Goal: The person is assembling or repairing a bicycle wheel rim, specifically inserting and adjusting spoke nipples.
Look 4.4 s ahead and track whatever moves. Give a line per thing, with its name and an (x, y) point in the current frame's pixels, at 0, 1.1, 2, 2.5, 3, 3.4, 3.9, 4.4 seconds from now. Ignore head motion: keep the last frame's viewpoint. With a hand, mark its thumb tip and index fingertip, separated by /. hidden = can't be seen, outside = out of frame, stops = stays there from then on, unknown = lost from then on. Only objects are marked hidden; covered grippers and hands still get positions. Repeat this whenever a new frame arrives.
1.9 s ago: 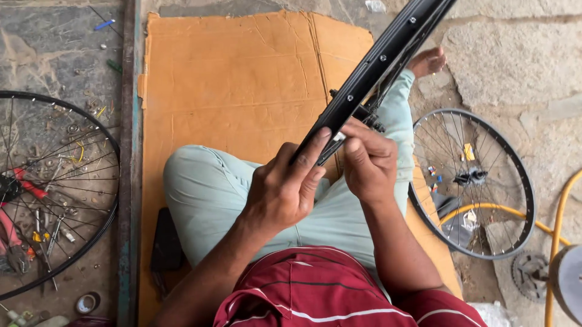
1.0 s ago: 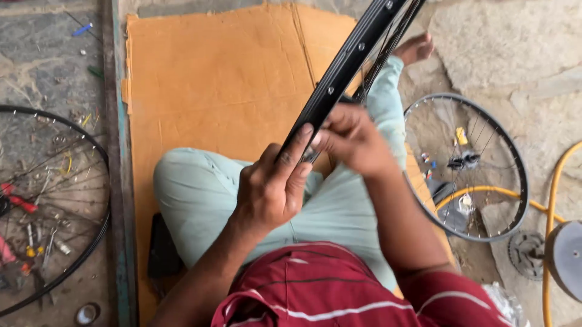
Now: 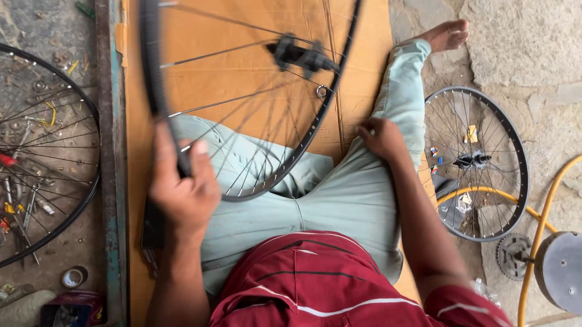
black spoked bicycle wheel: (296, 56) (342, 75) (365, 89) (372, 103) (374, 101) (383, 100) (386, 104) (394, 104)
round silver spoke wrench: (321, 92) (374, 110) (334, 125) (348, 125) (332, 142) (349, 150) (353, 165) (365, 181)
left hand: (205, 144)/(172, 118) (236, 122)/(220, 73) (286, 151)/(291, 106) (318, 182)/(310, 133) (323, 178)/(316, 131) (336, 183)/(326, 140) (343, 199)/(340, 161) (339, 205)/(333, 168)
right hand: (357, 127)/(362, 124) (363, 126)/(377, 80) (331, 113)/(331, 91) (346, 113)/(323, 132) (318, 137)/(310, 125) (349, 142)/(356, 106) (341, 153)/(338, 136) (379, 174)/(358, 131)

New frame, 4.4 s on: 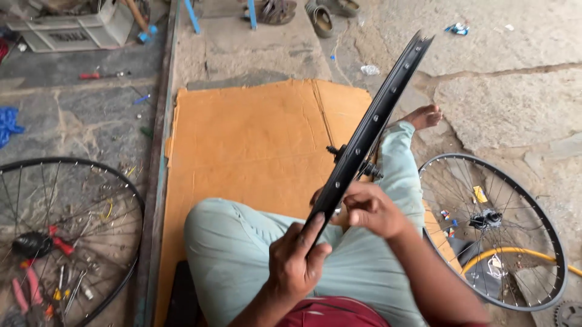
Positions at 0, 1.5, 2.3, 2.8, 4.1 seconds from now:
black spoked bicycle wheel: (356, 162) (359, 164) (364, 158) (366, 165) (369, 154)
round silver spoke wrench: (337, 211) hidden (340, 196) (366, 201) (345, 175)
left hand: (331, 242)/(322, 212) (320, 251)/(313, 226) (347, 236)/(318, 200) (366, 239)/(337, 195) (337, 195)/(335, 165)
right hand: (356, 212)/(336, 183) (318, 255)/(307, 237) (336, 201)/(349, 195) (392, 217)/(362, 204) (347, 179)/(346, 154)

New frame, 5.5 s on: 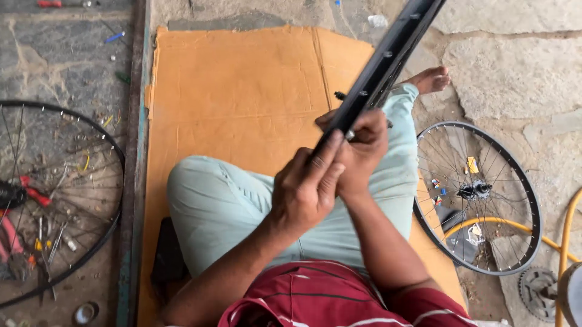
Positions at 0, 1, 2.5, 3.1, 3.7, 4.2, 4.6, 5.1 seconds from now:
black spoked bicycle wheel: (364, 107) (360, 120) (357, 119) (342, 109) (365, 123) (368, 119) (364, 117) (380, 117)
round silver spoke wrench: (348, 135) (341, 163) (337, 144) (337, 141) (352, 153) (348, 143) (346, 136) (381, 134)
left hand: (337, 161)/(330, 127) (339, 184)/(310, 145) (329, 183)/(304, 144) (323, 176)/(297, 140) (350, 198)/(330, 158) (339, 186)/(322, 149) (345, 182)/(322, 141) (324, 171)/(339, 141)
right hand: (322, 128)/(339, 123) (354, 169)/(329, 152) (331, 148)/(332, 141) (329, 131)/(343, 118) (373, 170)/(341, 160) (336, 177)/(339, 162) (333, 151)/(348, 135) (376, 137)/(395, 116)

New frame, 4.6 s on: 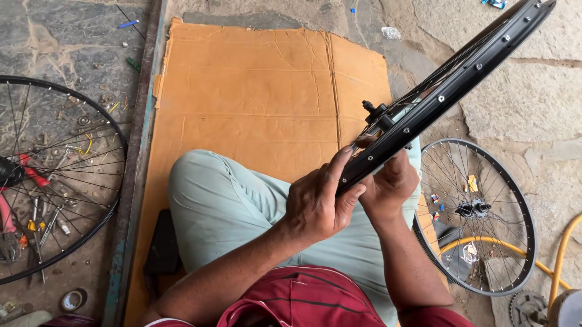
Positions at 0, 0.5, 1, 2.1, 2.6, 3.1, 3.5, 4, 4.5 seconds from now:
black spoked bicycle wheel: (389, 125) (404, 126) (394, 124) (394, 125) (389, 119) (394, 125) (397, 120) (385, 118) (389, 122)
round silver spoke wrench: (366, 143) (401, 144) hidden (344, 154) (359, 142) (348, 150) (346, 155) (337, 149) (368, 143)
left hand: (363, 189)/(345, 146) (340, 177)/(361, 148) (337, 185)/(340, 153) (329, 177)/(335, 149) (339, 170)/(345, 142) (332, 176)/(335, 151) (331, 179)/(333, 154) (326, 175)/(327, 148) (349, 171)/(353, 144)
right hand: (351, 157)/(368, 142) (395, 147)/(416, 127) (357, 151)/(343, 137) (347, 163)/(340, 166) (351, 164)/(342, 149) (351, 152)/(360, 136) (338, 173)/(333, 164) (333, 166)/(330, 159) (357, 164)/(353, 151)

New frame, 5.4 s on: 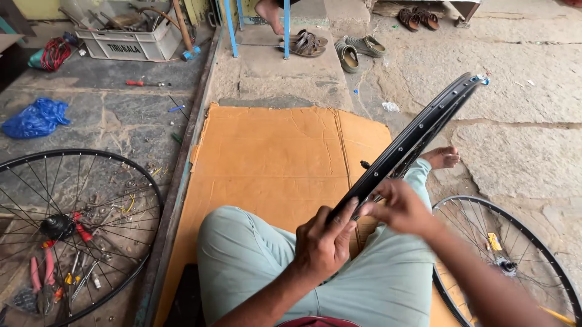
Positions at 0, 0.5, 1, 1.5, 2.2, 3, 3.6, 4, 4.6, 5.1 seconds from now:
black spoked bicycle wheel: (384, 176) (386, 177) (392, 190) (386, 185) (375, 171) (374, 184) (380, 180) (385, 172) (376, 186) (377, 185)
round silver spoke wrench: (373, 198) (372, 199) (372, 203) (372, 208) (372, 181) (383, 208) (390, 191) (393, 180) hidden hidden
left hand: (353, 222)/(354, 197) (355, 222)/(356, 197) (386, 238)/(389, 205) (357, 229)/(365, 204) (364, 205)/(361, 176) (379, 251)/(361, 209) (381, 228)/(362, 190) (343, 214)/(354, 181) (353, 227)/(357, 198) (344, 229)/(347, 202)
right hand: (364, 218)/(357, 212) (351, 213)/(351, 199) (375, 217)/(356, 189) (365, 209)/(360, 196) (362, 175)/(371, 176) (405, 229)/(386, 223) (373, 207)/(371, 190) (378, 186)/(393, 170) (370, 199)/(347, 194) (363, 198)/(336, 176)

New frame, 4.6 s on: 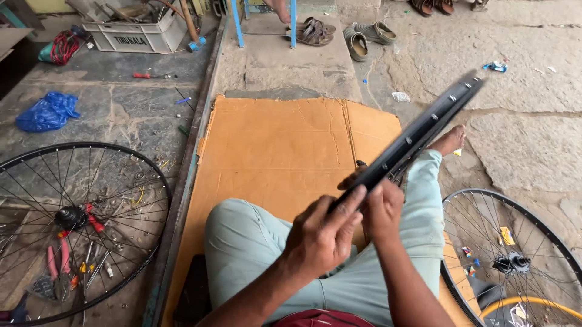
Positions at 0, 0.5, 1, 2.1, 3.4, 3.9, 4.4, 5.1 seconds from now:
black spoked bicycle wheel: (380, 174) (381, 174) (369, 170) (369, 169) (385, 183) (387, 166) (386, 167) (391, 175)
round silver spoke wrench: hidden hidden hidden (340, 174) hidden hidden (386, 183) hidden
left hand: (356, 215)/(360, 187) (347, 217)/(350, 191) (338, 197)/(336, 157) (312, 203)/(312, 184) (351, 233)/(350, 197) (342, 200)/(346, 175) (363, 206)/(366, 177) (366, 218)/(370, 190)
right hand: (374, 188)/(351, 183) (367, 187)/(340, 165) (331, 189)/(342, 190) (322, 186)/(326, 174) (352, 191)/(355, 178) (346, 186)/(347, 172) (364, 162)/(386, 185) (357, 198)/(357, 180)

